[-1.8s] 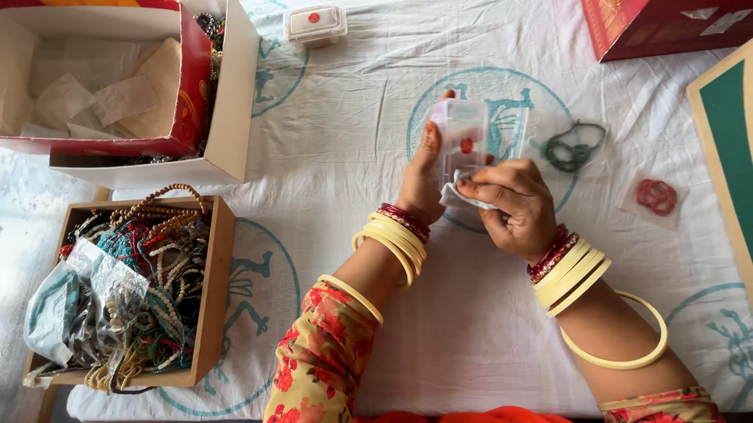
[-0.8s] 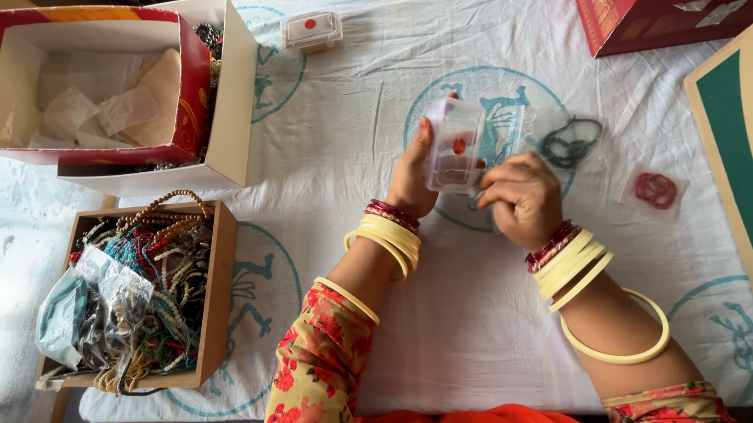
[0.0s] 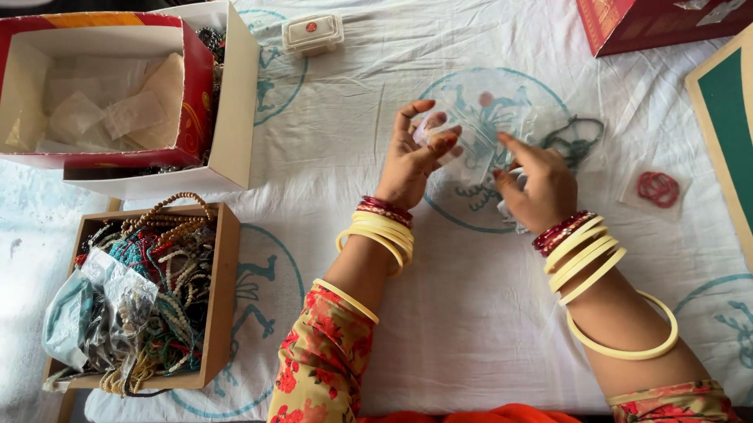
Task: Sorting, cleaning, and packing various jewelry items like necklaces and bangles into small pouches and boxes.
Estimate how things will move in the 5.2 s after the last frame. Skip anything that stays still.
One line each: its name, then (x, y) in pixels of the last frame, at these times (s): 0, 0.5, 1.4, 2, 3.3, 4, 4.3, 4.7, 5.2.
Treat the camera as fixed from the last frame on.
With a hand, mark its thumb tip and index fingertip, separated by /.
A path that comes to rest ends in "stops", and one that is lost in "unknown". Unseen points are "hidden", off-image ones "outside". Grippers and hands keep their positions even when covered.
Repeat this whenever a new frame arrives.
clear hinged plastic box with red sticker: (471, 141) (420, 114) (432, 126) stops
white cleaning cloth: (512, 209) (576, 174) (555, 190) (541, 201) (543, 202) (552, 207) (552, 201) (552, 198) (534, 196)
clear bag with dark green bead necklace: (569, 142) (562, 139) (484, 162) (502, 165) (493, 157) (500, 152) (498, 165) (499, 158) (591, 158)
left hand: (447, 140)/(429, 103) (410, 131)/(384, 112) (459, 146)/(467, 126) (478, 157)/(471, 140) (458, 146)/(451, 145) (479, 172)/(482, 151) (479, 172)/(473, 157) (482, 167)/(477, 148) (581, 156)/(576, 137)
right hand: (501, 165)/(507, 131) (587, 139)/(572, 123) (494, 171)/(501, 166) (525, 158)/(525, 152) (528, 158)/(554, 142) (534, 158)/(535, 139) (536, 161)/(542, 145) (532, 157)/(544, 126) (459, 179)/(462, 172)

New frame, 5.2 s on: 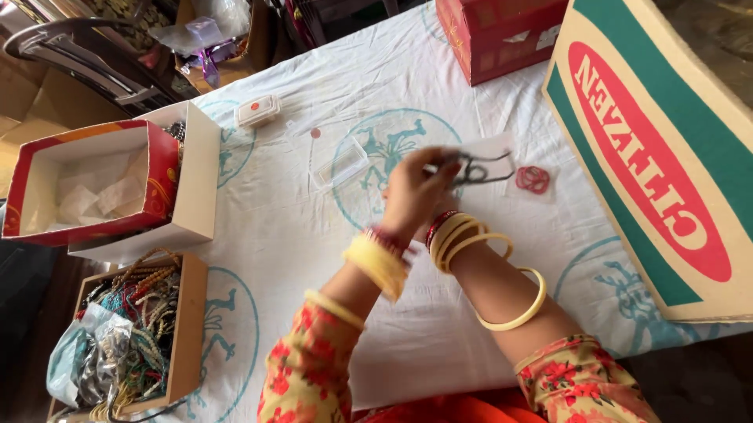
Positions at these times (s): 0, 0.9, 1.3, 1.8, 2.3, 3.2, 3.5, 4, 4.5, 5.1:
white cleaning cloth: (408, 207) (393, 214) (411, 222) (410, 221) (406, 214) (413, 216) (376, 210) (357, 221) stops
clear bag with dark green bead necklace: (479, 166) (505, 156) stops
beige drawstring pouch: (134, 179) (134, 179) (134, 179) (148, 176) (159, 175) (122, 141) (328, 163) (399, 186) (387, 176) (397, 173)
left hand: (456, 166)/(453, 152) (173, 247)/(127, 252) (310, 230)/(278, 206) (192, 173)/(177, 171) (174, 193)/(158, 169) (116, 159)/(113, 144) (315, 178)/(316, 156) (400, 197)/(396, 181) (420, 216)/(407, 190) (393, 197)/(395, 196)
right hand: (398, 204)/(402, 198) (409, 214)/(403, 202) (418, 204)/(417, 195) (419, 195)/(422, 187) (417, 198)/(420, 190) (419, 198)/(424, 195) (392, 205)/(400, 183) (418, 203)/(412, 194) (417, 190)/(405, 175) (426, 194)/(416, 173)

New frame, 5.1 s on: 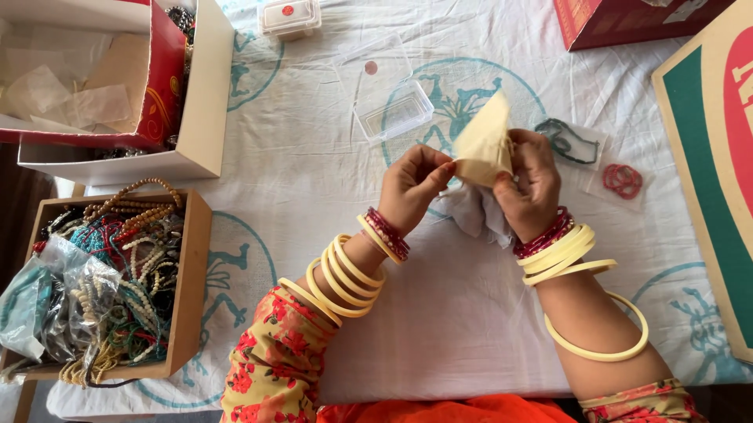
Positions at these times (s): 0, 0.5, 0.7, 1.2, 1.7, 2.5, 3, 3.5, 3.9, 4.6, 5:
clear bag with dark green bead necklace: (569, 142) (569, 142) (569, 142) (563, 142) (544, 145) (511, 180) (496, 199) (495, 183) (498, 178) hidden hidden
beige drawstring pouch: (485, 143) (464, 186) (477, 195) (472, 183) (468, 183) (467, 193) (459, 206) (477, 209) (488, 216) (486, 207) (491, 194)
left hand: (447, 167)/(447, 165) (474, 218)/(486, 174) (468, 208)/(478, 168) (465, 199)/(455, 140) (465, 200)/(455, 145) (464, 216)/(470, 145) (453, 219)/(472, 150) (470, 193)/(459, 165) (481, 208)/(464, 155) (467, 192)/(461, 164) (466, 191)/(463, 172)
right hand: (498, 174)/(496, 146) (479, 197)/(482, 179) (519, 182)/(514, 167) (573, 155)/(589, 147) (541, 152)/(558, 146) (510, 175)/(512, 160) (489, 201)/(484, 192) (496, 185)/(541, 139) (511, 178)/(533, 162) (461, 214)/(480, 177) (479, 196)/(502, 182)

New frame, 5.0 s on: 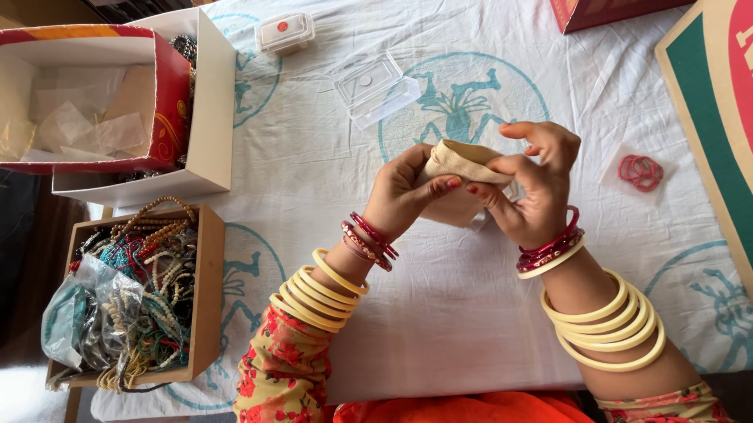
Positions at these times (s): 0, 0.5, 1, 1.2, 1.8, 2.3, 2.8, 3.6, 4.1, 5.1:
clear hinged plastic box with red sticker: (380, 93) (380, 93) (380, 93) (380, 93) (380, 93) (380, 93) (380, 93) (381, 109) (447, 169) (450, 175)
white cleaning cloth: (485, 214) (485, 214) (485, 214) (485, 214) (485, 214) (485, 214) (508, 145) (580, 152) stops
beige drawstring pouch: (460, 182) (445, 191) (438, 186) (444, 187) (464, 182) (459, 205) (397, 139) (444, 173) (523, 140) (450, 178)
left hand: (455, 182)/(452, 164) (438, 167)/(439, 154) (415, 160)/(415, 154) (406, 166)/(394, 169) (357, 165)/(348, 175) (443, 208)/(446, 184) (373, 136)/(372, 117) (393, 152)/(399, 128) (431, 202)/(434, 193) (446, 200)/(440, 175)
right hand: (465, 186)/(490, 170) (459, 189)/(479, 177) (483, 173)/(484, 170) (499, 163)/(492, 167) (596, 130)/(575, 145) (559, 140)/(517, 136) (480, 152)/(504, 110) (455, 223)/(441, 179) (547, 141)/(558, 132) (466, 199)/(471, 176)

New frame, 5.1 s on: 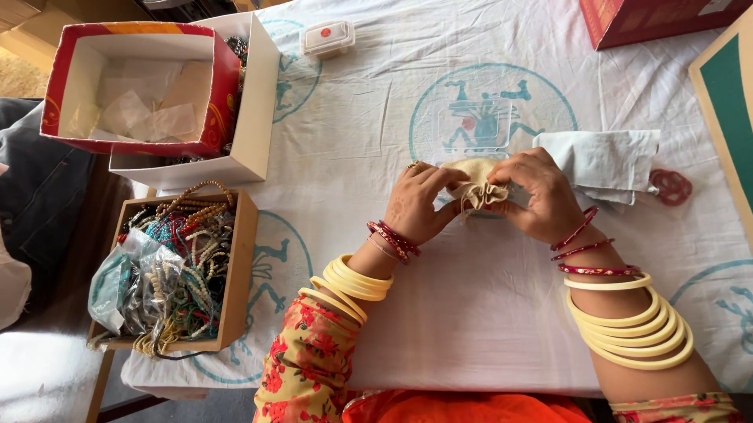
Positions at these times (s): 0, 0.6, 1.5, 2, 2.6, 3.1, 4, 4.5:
clear hinged plastic box with red sticker: (473, 179) (473, 179) (473, 179) (473, 179) (473, 179) (473, 179) (460, 179) (459, 188)
left hand: (468, 203)/(464, 179) (449, 182)/(445, 159) (453, 177)/(453, 162) (446, 181)/(454, 163) (445, 184)/(449, 156) (443, 190)/(430, 162) (457, 185)/(418, 124) (462, 222)/(467, 176)
right hand: (487, 203)/(493, 182) (483, 189)/(468, 174) (482, 206)/(479, 182) (490, 184)/(500, 170) (517, 171)/(517, 171) (506, 176)/(518, 182) (517, 169)/(515, 148) (499, 217)/(505, 195)

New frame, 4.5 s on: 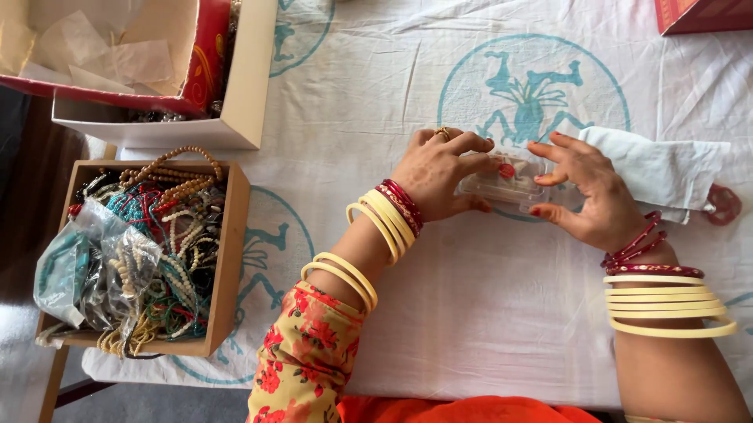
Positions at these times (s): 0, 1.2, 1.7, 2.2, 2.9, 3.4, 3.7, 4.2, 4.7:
clear hinged plastic box with red sticker: (506, 180) (524, 175) (522, 179) (507, 140) (475, 112) outside outside outside outside
beige drawstring pouch: (506, 182) (517, 177) (514, 183) (502, 141) (473, 114) hidden hidden hidden outside
left hand: (488, 212)/(500, 160) (496, 210)/(506, 148) (482, 176)/(487, 156) (485, 184)/(496, 150) (454, 124)/(482, 82) outside outside outside (435, 21)/outside
right hand: (531, 211)/(541, 187) (529, 191)/(537, 158) (537, 178)/(551, 153) (532, 196)/(571, 128) (550, 169)/(557, 144) (546, 162)/(554, 142) (541, 164)/(546, 144) (543, 168)/(547, 148) (553, 165)/(550, 159)

